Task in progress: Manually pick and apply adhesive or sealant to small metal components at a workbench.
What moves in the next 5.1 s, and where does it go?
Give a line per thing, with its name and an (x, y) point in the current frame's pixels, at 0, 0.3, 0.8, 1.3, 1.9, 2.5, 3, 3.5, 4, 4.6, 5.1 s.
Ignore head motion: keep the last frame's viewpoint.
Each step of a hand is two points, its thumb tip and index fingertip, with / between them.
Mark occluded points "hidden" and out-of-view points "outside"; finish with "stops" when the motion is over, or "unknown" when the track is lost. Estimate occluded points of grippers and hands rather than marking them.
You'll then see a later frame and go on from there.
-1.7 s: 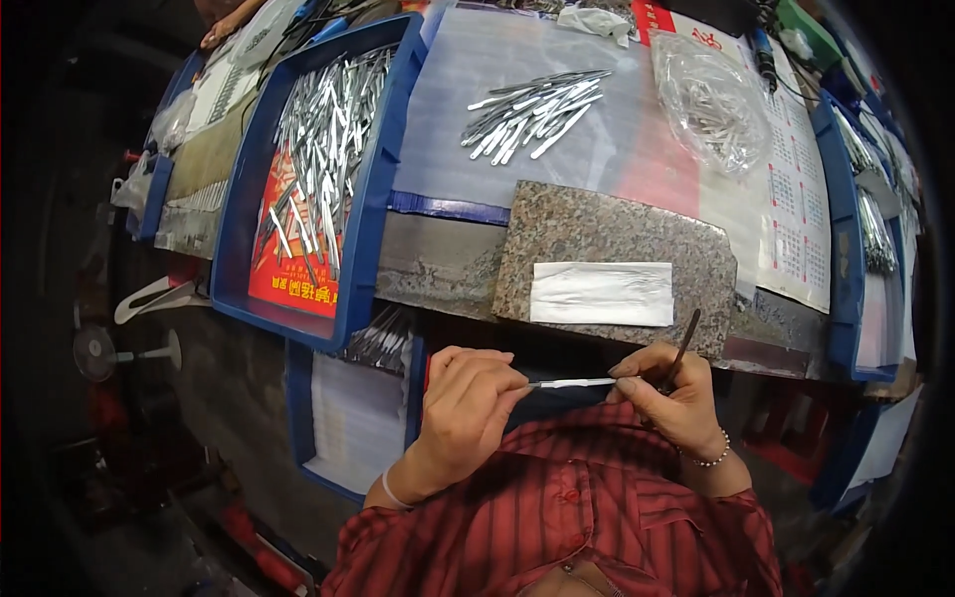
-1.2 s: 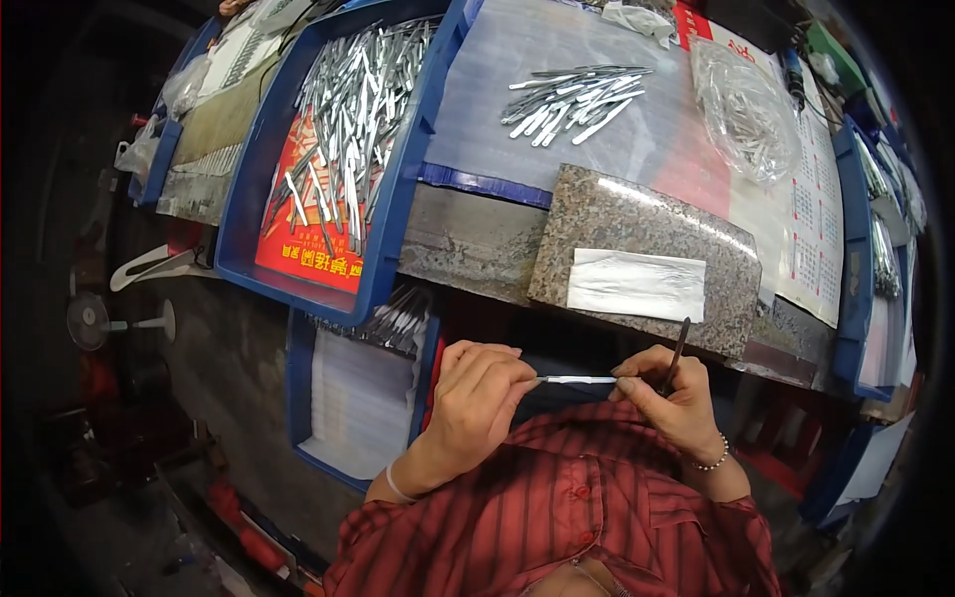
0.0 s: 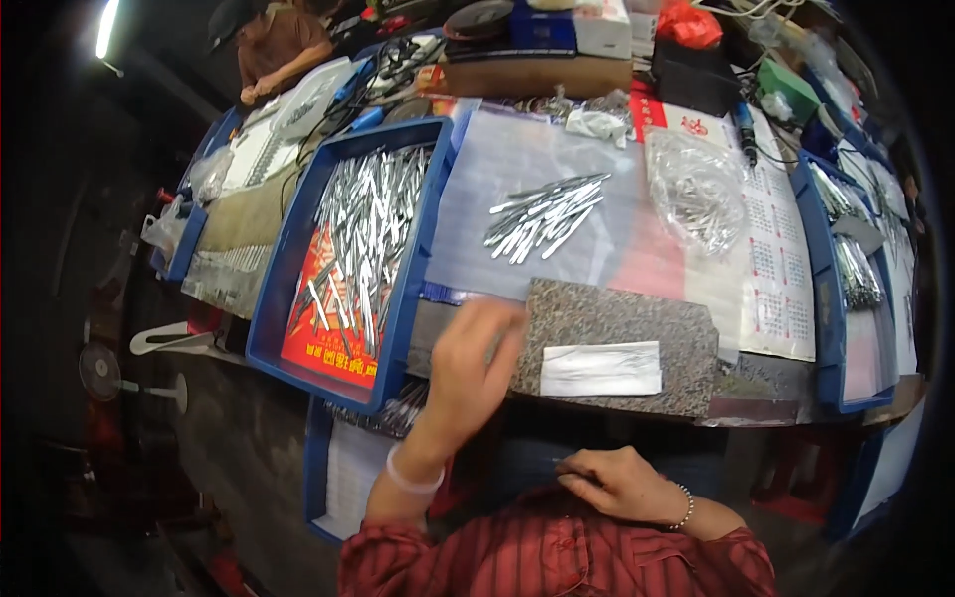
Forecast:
small hammer with thin dark handle: (585, 473) (606, 476) (638, 456) (691, 399) (668, 207) (727, 215) (703, 382) (688, 429) (646, 477) (685, 437) (696, 420)
slim silver metal strip: hidden hidden hidden (599, 425) (577, 441) (576, 445) (600, 427) (600, 441) (587, 434) (609, 423) (600, 392)
small white plastic insert: hidden hidden hidden hidden hidden hidden (629, 411) (610, 416) (590, 431) hidden hidden
left hand: (512, 325)/(515, 311) (517, 199)/(509, 198) (537, 246)/(525, 245) (586, 430)/(586, 422) (560, 444)/(564, 430) (560, 441)/(566, 431) (584, 421)/(591, 403) (564, 415)/(579, 400) (561, 417)/(582, 405) (569, 423)/(573, 419) (562, 401)/(566, 389)
right hand: (565, 485)/(564, 471) (587, 491)/(588, 477) (611, 468)/(605, 457) (642, 420)/(636, 411) (683, 220)/(677, 211) (698, 225)/(699, 221) (644, 417)/(649, 405) (633, 437)/(632, 418) (616, 463)/(610, 440) (646, 439)/(649, 411) (654, 417)/(658, 390)

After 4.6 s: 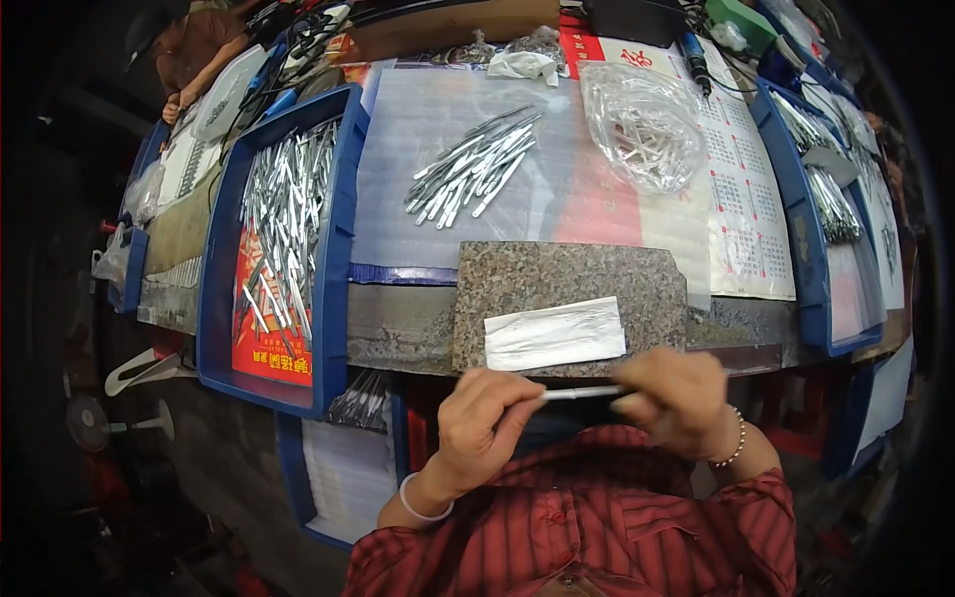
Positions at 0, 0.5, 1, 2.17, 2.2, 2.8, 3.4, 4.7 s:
small hammer with thin dark handle: (664, 406) (675, 391) (595, 364) hidden hidden hidden (620, 385) (709, 361)
slim silver metal strip: (575, 394) (563, 357) (538, 357) (547, 347) (545, 347) (553, 349) (548, 350) (491, 400)
left hand: (531, 396)/(535, 392) (522, 369)/(524, 357) (517, 368)/(519, 354) (490, 361)/(490, 353) (493, 360)/(493, 353) (493, 363)/(490, 356) (499, 364)/(498, 353) (438, 418)/(429, 414)
right hand: (619, 410)/(620, 378) (625, 389)/(626, 357) (550, 382)/(559, 360) (718, 506)/(700, 535) (717, 493)/(698, 525) (702, 411)/(683, 486) (706, 335)/(643, 377) (703, 357)/(654, 349)

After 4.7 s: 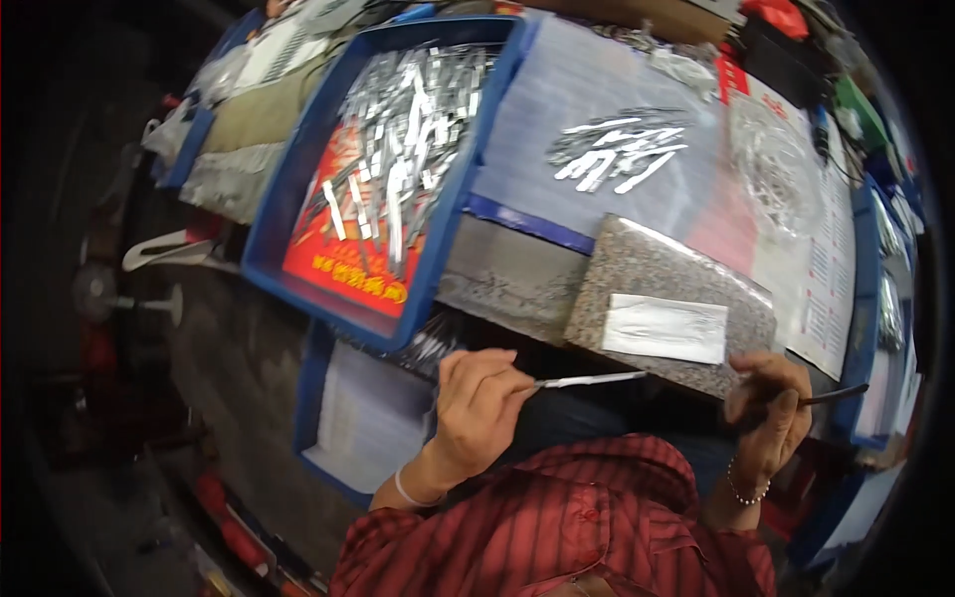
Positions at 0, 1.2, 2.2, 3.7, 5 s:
small hammer with thin dark handle: (798, 401) (688, 435) (738, 411) (757, 429) (809, 401)
slim silver metal strip: (588, 381) (619, 441) (654, 422) (677, 349) (678, 352)
left hand: (523, 384)/(522, 378) (588, 440)/(595, 430) (635, 527)/(683, 469) (635, 365)/(646, 341) (627, 351)/(636, 341)
right hand: (799, 396)/(755, 377) (633, 441)/(632, 434) (681, 422)/(678, 415) (691, 402)/(698, 363) (808, 381)/(784, 362)

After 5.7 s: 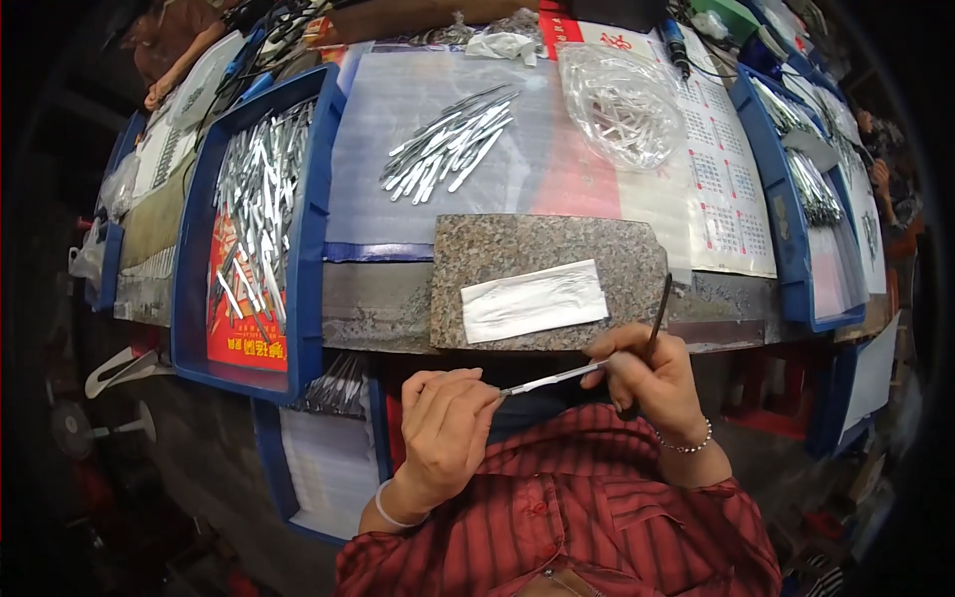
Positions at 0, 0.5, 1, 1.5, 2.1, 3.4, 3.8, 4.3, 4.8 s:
small hammer with thin dark handle: (651, 343) (575, 368) (565, 393) (552, 422) (599, 395) (620, 112) (654, 367) (605, 434) (616, 452)
slim silver metal strip: (552, 379) (439, 419) hidden hidden hidden hidden hidden hidden hidden
slim silver metal strip: hidden hidden hidden hidden (463, 78) (504, 421) (540, 388) (538, 375) (554, 389)
small white plastic insert: hidden hidden hidden hidden hidden hidden (582, 348) (543, 375) (555, 387)
left hand: (489, 398)/(492, 394) (403, 445)/(397, 443) (347, 406)/(344, 403) (423, 191)/(426, 172) (448, 100)/(435, 99) (509, 421)/(509, 409) (497, 357)/(524, 345) (513, 363)/(538, 357) (527, 376)/(537, 362)
right hand: (615, 352)/(593, 353) (550, 386)/(535, 359) (539, 408)/(532, 389) (543, 437)/(536, 418) (585, 403)/(577, 384) (632, 142)/(637, 141) (615, 369)/(610, 337) (577, 413)/(562, 383) (588, 412)/(577, 392)

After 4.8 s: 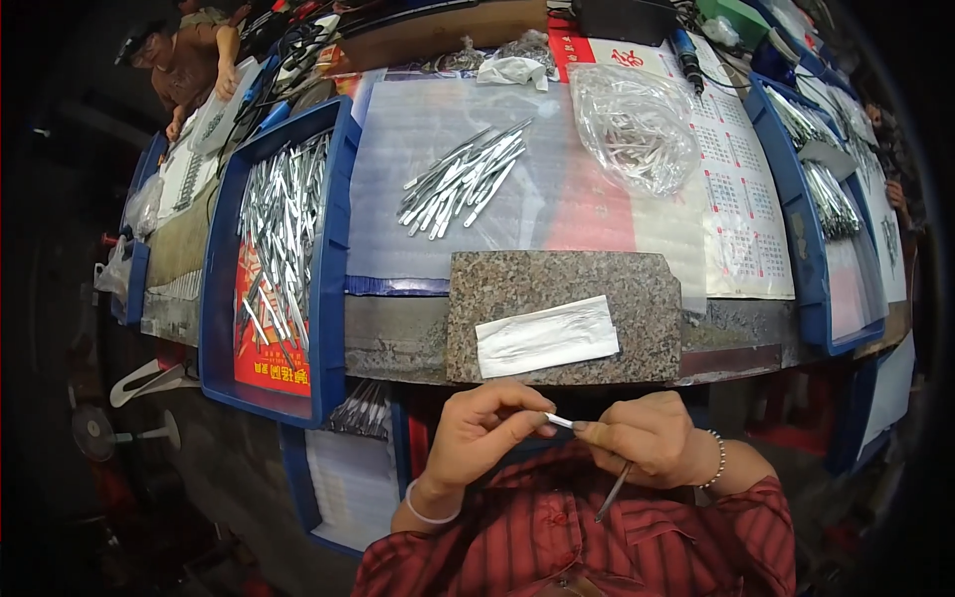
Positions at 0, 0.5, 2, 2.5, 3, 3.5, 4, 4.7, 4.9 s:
small hammer with thin dark handle: (618, 484) (658, 363) (599, 359) (606, 369) (719, 370) (620, 425) (603, 444) (654, 143) (621, 132)
slim silver metal strip: (560, 422) (558, 360) (528, 363) (522, 363) (511, 392) hidden hidden hidden hidden
left hand: (534, 410)/(544, 396) (522, 370)/(525, 357) (501, 375)/(499, 360) (499, 372)/(496, 358) (459, 408)/(452, 403) (371, 436)/(369, 435) (458, 271)/(456, 258) (444, 353)/(435, 345) (467, 413)/(459, 406)
right hand: (593, 443)/(580, 426) (642, 376)/(631, 340) (547, 361)/(546, 343) (545, 380)/(547, 355) (715, 364)/(665, 350) (581, 421)/(571, 417) (574, 454)/(568, 437) (660, 171)/(662, 166) (644, 153)/(645, 151)

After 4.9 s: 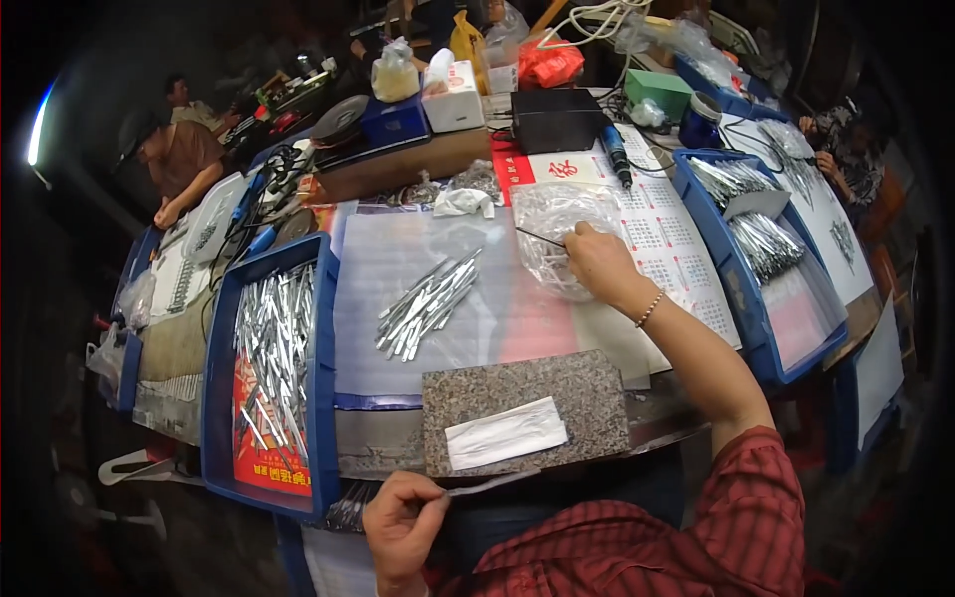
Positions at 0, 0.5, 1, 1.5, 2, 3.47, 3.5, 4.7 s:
small hammer with thin dark handle: (555, 242) (597, 465) (576, 506) (573, 493) (563, 520) (558, 530) (560, 531) (576, 417)
slim silver metal strip: (489, 484) (527, 478) (518, 482) (511, 476) (502, 482) (493, 480) (493, 480) (513, 443)
small white plastic insert: hidden (527, 456) (509, 473) (510, 474) (501, 480) (492, 478) (493, 478) hidden
left hand: (443, 496)/(435, 490) (485, 459)/(490, 447) (482, 464)/(485, 454) (487, 471)/(492, 460) (478, 473)/(482, 464) (470, 477)/(474, 467) (473, 478)/(476, 467) (483, 459)/(483, 448)
right hand: (577, 256)/(578, 253) (571, 469)/(550, 450) (558, 498)/(531, 477) (553, 492)/(532, 475) (538, 505)/(522, 485) (527, 495)/(506, 480) (529, 494)/(508, 480) (538, 426)/(538, 414)

